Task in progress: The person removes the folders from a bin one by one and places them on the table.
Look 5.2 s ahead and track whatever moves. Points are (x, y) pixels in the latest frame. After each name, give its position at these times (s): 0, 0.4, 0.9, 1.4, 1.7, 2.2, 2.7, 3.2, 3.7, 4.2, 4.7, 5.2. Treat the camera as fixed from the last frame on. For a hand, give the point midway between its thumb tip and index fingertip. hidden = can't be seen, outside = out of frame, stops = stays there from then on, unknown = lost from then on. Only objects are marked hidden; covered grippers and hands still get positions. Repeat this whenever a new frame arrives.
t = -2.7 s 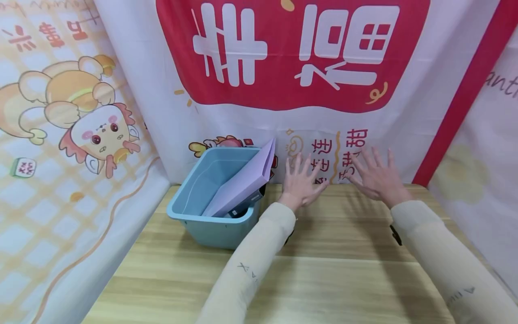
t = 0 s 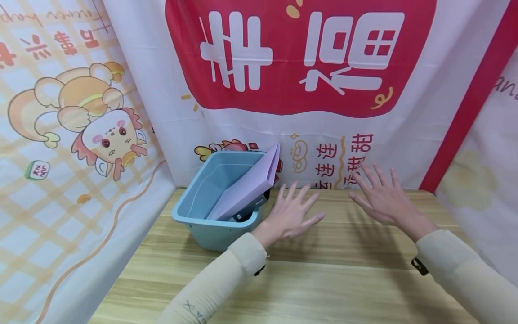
left hand: (317, 203) (314, 205) (311, 211) (307, 216) (305, 218) (303, 221) (297, 225) (291, 227) (281, 231) (259, 229) (240, 222) (222, 218)

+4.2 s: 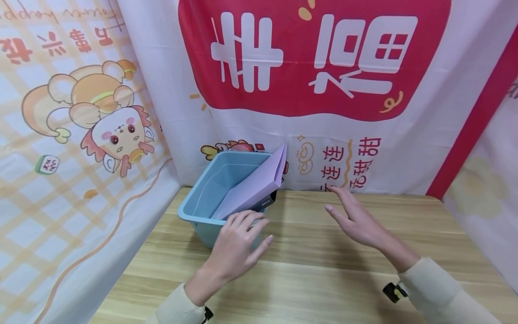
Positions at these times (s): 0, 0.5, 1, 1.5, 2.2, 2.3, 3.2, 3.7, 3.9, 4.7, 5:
left hand: (267, 230) (247, 223) (229, 218) (219, 218) (218, 221) (217, 222) stops
right hand: (323, 196) (316, 192) (307, 190) (299, 188) (288, 180) (285, 180) (278, 178) (275, 177) (274, 176) (268, 170) (267, 169)

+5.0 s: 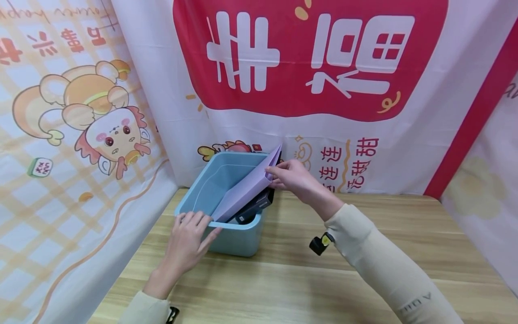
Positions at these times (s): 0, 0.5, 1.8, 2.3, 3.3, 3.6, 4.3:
light purple folder: (249, 186) (249, 187) (246, 187) (248, 184) (254, 182) (256, 180) (261, 177)
right hand: (264, 170) (261, 169) (260, 170) (266, 167) (278, 164) (282, 164) (293, 162)

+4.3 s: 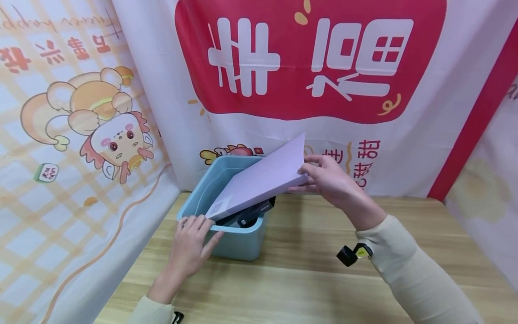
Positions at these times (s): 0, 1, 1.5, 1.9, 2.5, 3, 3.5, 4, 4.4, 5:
light purple folder: (262, 179) (273, 172) (280, 170) (287, 167) (298, 165) (310, 164) (323, 165) (344, 167) (361, 169) (382, 178)
right hand: (293, 164) (313, 163) (324, 163) (333, 160) (344, 159) (358, 161) (377, 164) (408, 173) (428, 178) (451, 190)

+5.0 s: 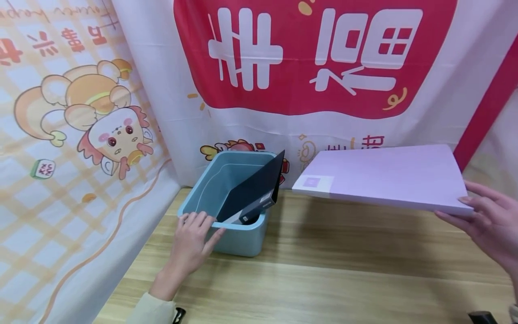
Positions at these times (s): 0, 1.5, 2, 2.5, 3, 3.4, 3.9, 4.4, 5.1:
light purple folder: (383, 176) hidden hidden hidden (422, 240) (421, 240) (422, 242) (424, 243) (433, 241)

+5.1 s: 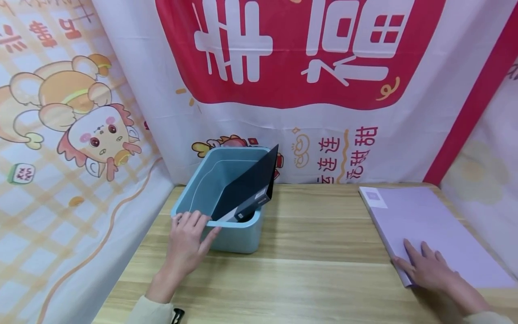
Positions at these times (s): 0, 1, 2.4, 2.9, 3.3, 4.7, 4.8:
right hand: (396, 248) (398, 241) (366, 210) (351, 205) (340, 200) (311, 184) (307, 183)

